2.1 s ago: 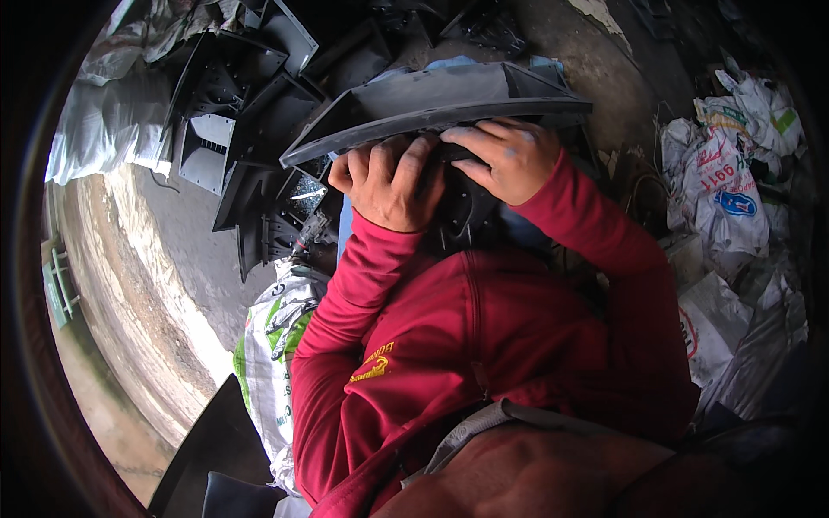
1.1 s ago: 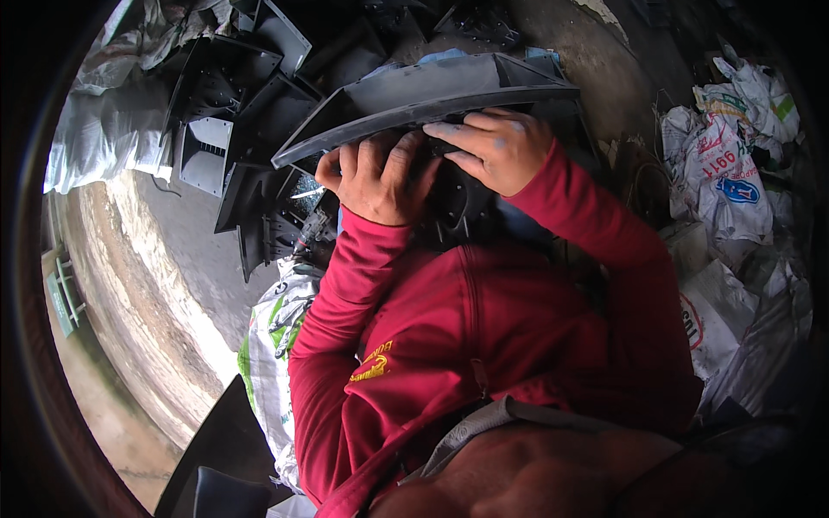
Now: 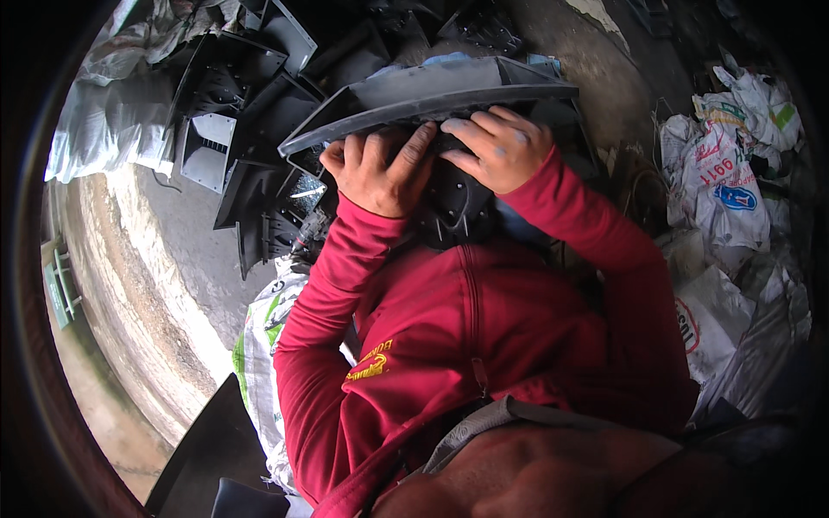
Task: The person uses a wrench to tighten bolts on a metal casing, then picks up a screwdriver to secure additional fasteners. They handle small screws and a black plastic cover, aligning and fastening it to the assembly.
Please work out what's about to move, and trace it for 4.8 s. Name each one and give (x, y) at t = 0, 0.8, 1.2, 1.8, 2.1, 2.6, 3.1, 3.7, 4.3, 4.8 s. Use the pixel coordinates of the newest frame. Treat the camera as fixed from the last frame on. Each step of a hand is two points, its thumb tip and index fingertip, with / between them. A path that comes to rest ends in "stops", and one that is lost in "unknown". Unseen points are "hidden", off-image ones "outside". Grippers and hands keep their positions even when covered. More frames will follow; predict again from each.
black plastic horn-shaped casing: (434, 120) (436, 121) (437, 119) (434, 117) (433, 121) (431, 133) (425, 131) (423, 130) (417, 127) (418, 121)
silver combination wrench: hidden hidden hidden hidden (396, 243) (396, 243) (389, 248) (338, 234) (412, 198) (441, 174)
left hand: (424, 155)/(427, 125) (426, 156)/(426, 125) (422, 160)/(427, 131) (420, 159)/(420, 128) (419, 162)/(409, 126) (426, 161)/(412, 127) (401, 252)/(387, 241) (356, 233)/(353, 229) (417, 174)/(418, 152) (425, 166)/(428, 145)
right hand: (452, 154)/(452, 126) (451, 155)/(451, 127) (450, 153)/(449, 123) (446, 152)/(448, 127) (448, 152)/(451, 128) (454, 142)/(454, 123) (448, 151)/(446, 126) (443, 154)/(443, 132) (440, 153)/(452, 142) (433, 157)/(443, 140)

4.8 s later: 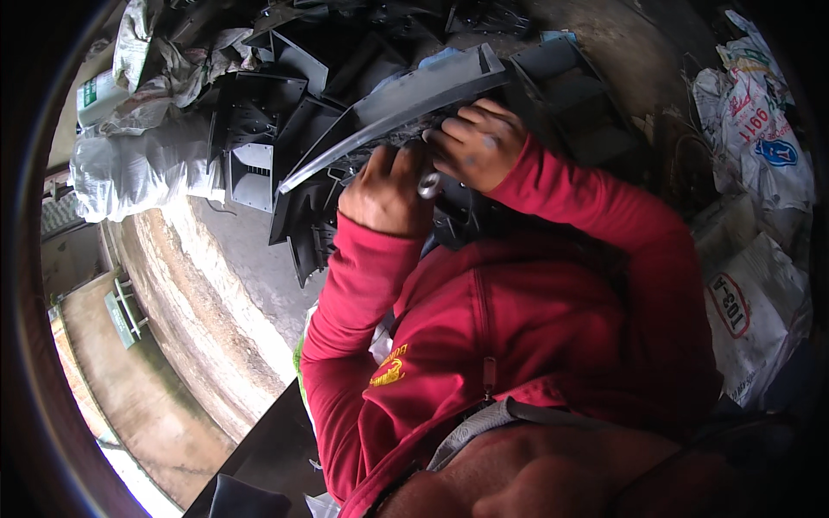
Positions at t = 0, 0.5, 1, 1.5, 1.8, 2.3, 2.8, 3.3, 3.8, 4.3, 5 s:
silver combination wrench: (429, 175) (361, 206) (357, 180) (431, 192) (411, 191) (377, 208) (356, 189) (439, 177) (375, 211) (355, 191) (374, 201)
left hand: (422, 168)/(418, 149) (386, 181)/(384, 163) (351, 165)/(374, 149) (426, 171)/(418, 151) (419, 167)/(415, 152) (397, 175)/(390, 153) (363, 173)/(380, 156) (425, 167)/(422, 150) (397, 175)/(392, 158) (367, 170)/(386, 159) (404, 167)/(406, 156)

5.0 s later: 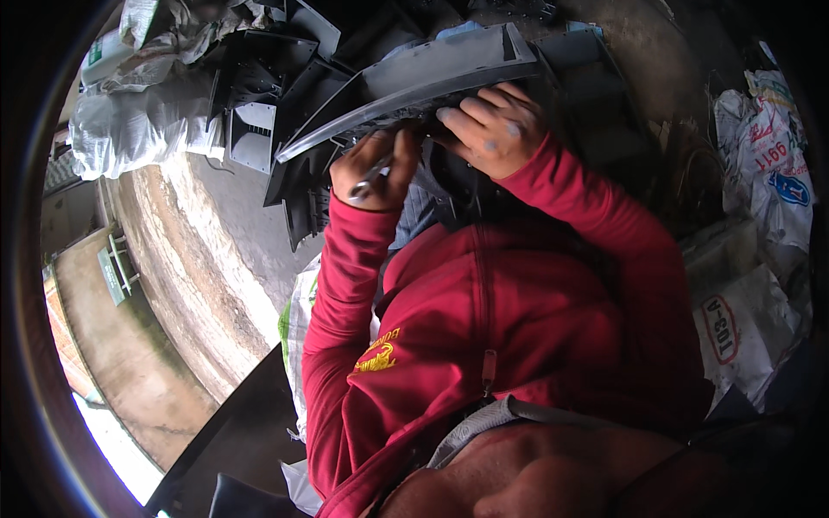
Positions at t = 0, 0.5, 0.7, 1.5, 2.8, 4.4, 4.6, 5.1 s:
black plastic horn-shaped casing: (420, 109) (421, 108) (422, 107) (421, 110) (434, 119) (473, 72) (462, 87) (441, 131)
silver combination wrench: (374, 174) (400, 183) (456, 159) (418, 181) (387, 193) (281, 96) (307, 94) (331, 201)
left hand: (410, 141)/(413, 129) (422, 145)/(420, 130) (441, 141)/(435, 128) (424, 149)/(419, 131) (410, 149)/(415, 135) (322, 86)/(301, 83) (344, 89)/(309, 80) (366, 163)/(320, 159)
right hand: (446, 139)/(447, 117) (447, 135)/(455, 123) (451, 134)/(453, 117) (448, 135)/(456, 121) (457, 138)/(458, 122) outside (545, 40)/(550, 35) (493, 136)/(485, 110)

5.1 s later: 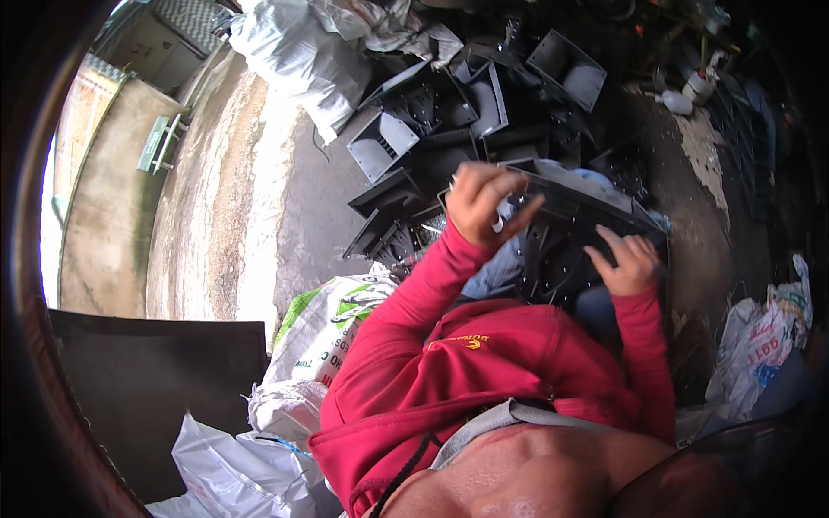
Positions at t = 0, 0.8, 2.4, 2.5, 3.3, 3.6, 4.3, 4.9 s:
silver combination wrench: (503, 215) (546, 244) (540, 233) (544, 227) (539, 228) (542, 230) (543, 235) hidden
left hand: (537, 210)/(530, 183) (548, 241)/(565, 224) (560, 232)/(566, 223) (560, 225)/(565, 216) (553, 222)/(559, 211) (557, 227)/(564, 213) (563, 236)/(566, 213) (564, 249)/(568, 219)
right hand: (597, 248)/(605, 227) (573, 246)/(577, 224) (583, 254)/(595, 225) (581, 250)/(596, 221) (566, 243)/(577, 212) stops

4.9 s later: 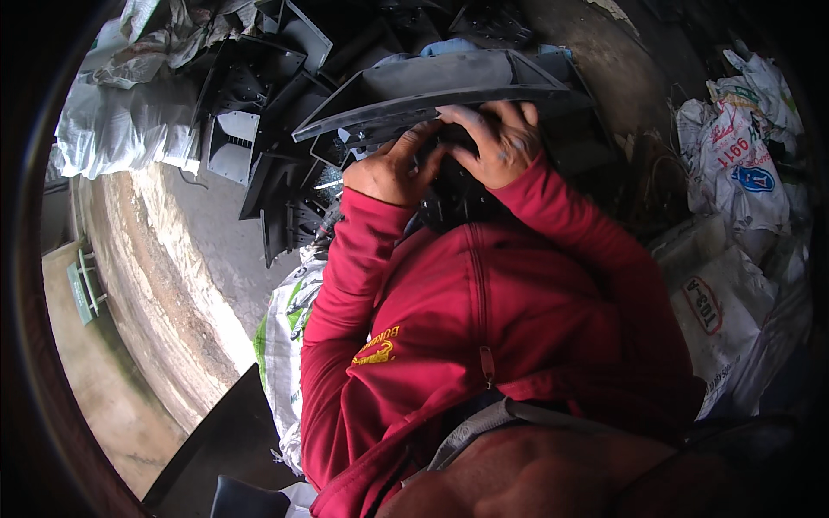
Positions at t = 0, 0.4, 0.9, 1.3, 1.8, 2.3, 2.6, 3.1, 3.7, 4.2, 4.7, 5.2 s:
silver combination wrench: hidden hidden hidden hidden hidden (343, 162) (389, 158) hidden hidden (405, 160) (404, 164) hidden
left hand: (446, 157)/(432, 122) (451, 161)/(421, 119) (452, 169)/(422, 119) (460, 164)/(426, 114) (448, 159)/(423, 117) (365, 138)/(362, 125) (411, 140)/(397, 122) (425, 133)/(418, 113) (422, 129)/(422, 112) (422, 141)/(429, 115) (424, 147)/(424, 117) (416, 140)/(428, 117)
right hand: (454, 148)/(443, 110) (453, 146)/(445, 109) (450, 144)/(447, 118) (452, 141)/(458, 122) (453, 142)/(455, 110) (448, 143)/(444, 114) (451, 143)/(445, 114) (452, 144)/(445, 115) (446, 143)/(438, 107) stops

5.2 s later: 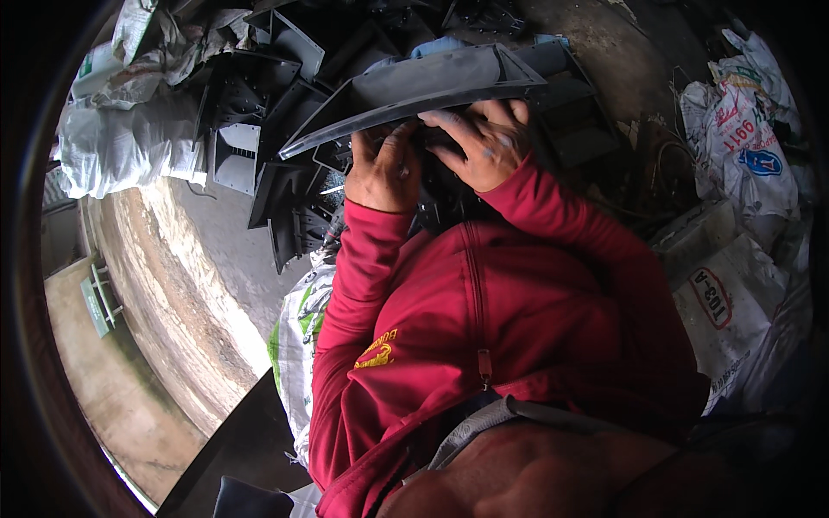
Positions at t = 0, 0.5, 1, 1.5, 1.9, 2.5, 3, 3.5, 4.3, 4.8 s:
silver combination wrench: hidden hidden hidden (396, 167) (400, 167) (400, 168) (407, 168) (408, 170) stops
left hand: (405, 146)/(414, 123) (398, 153)/(413, 125) (403, 149)/(411, 124) (408, 145)/(408, 124) (417, 146)/(413, 123) (418, 146)/(406, 125) (427, 148)/(407, 125) (433, 151)/(414, 122) (437, 159)/(410, 125) (431, 154)/(411, 124)

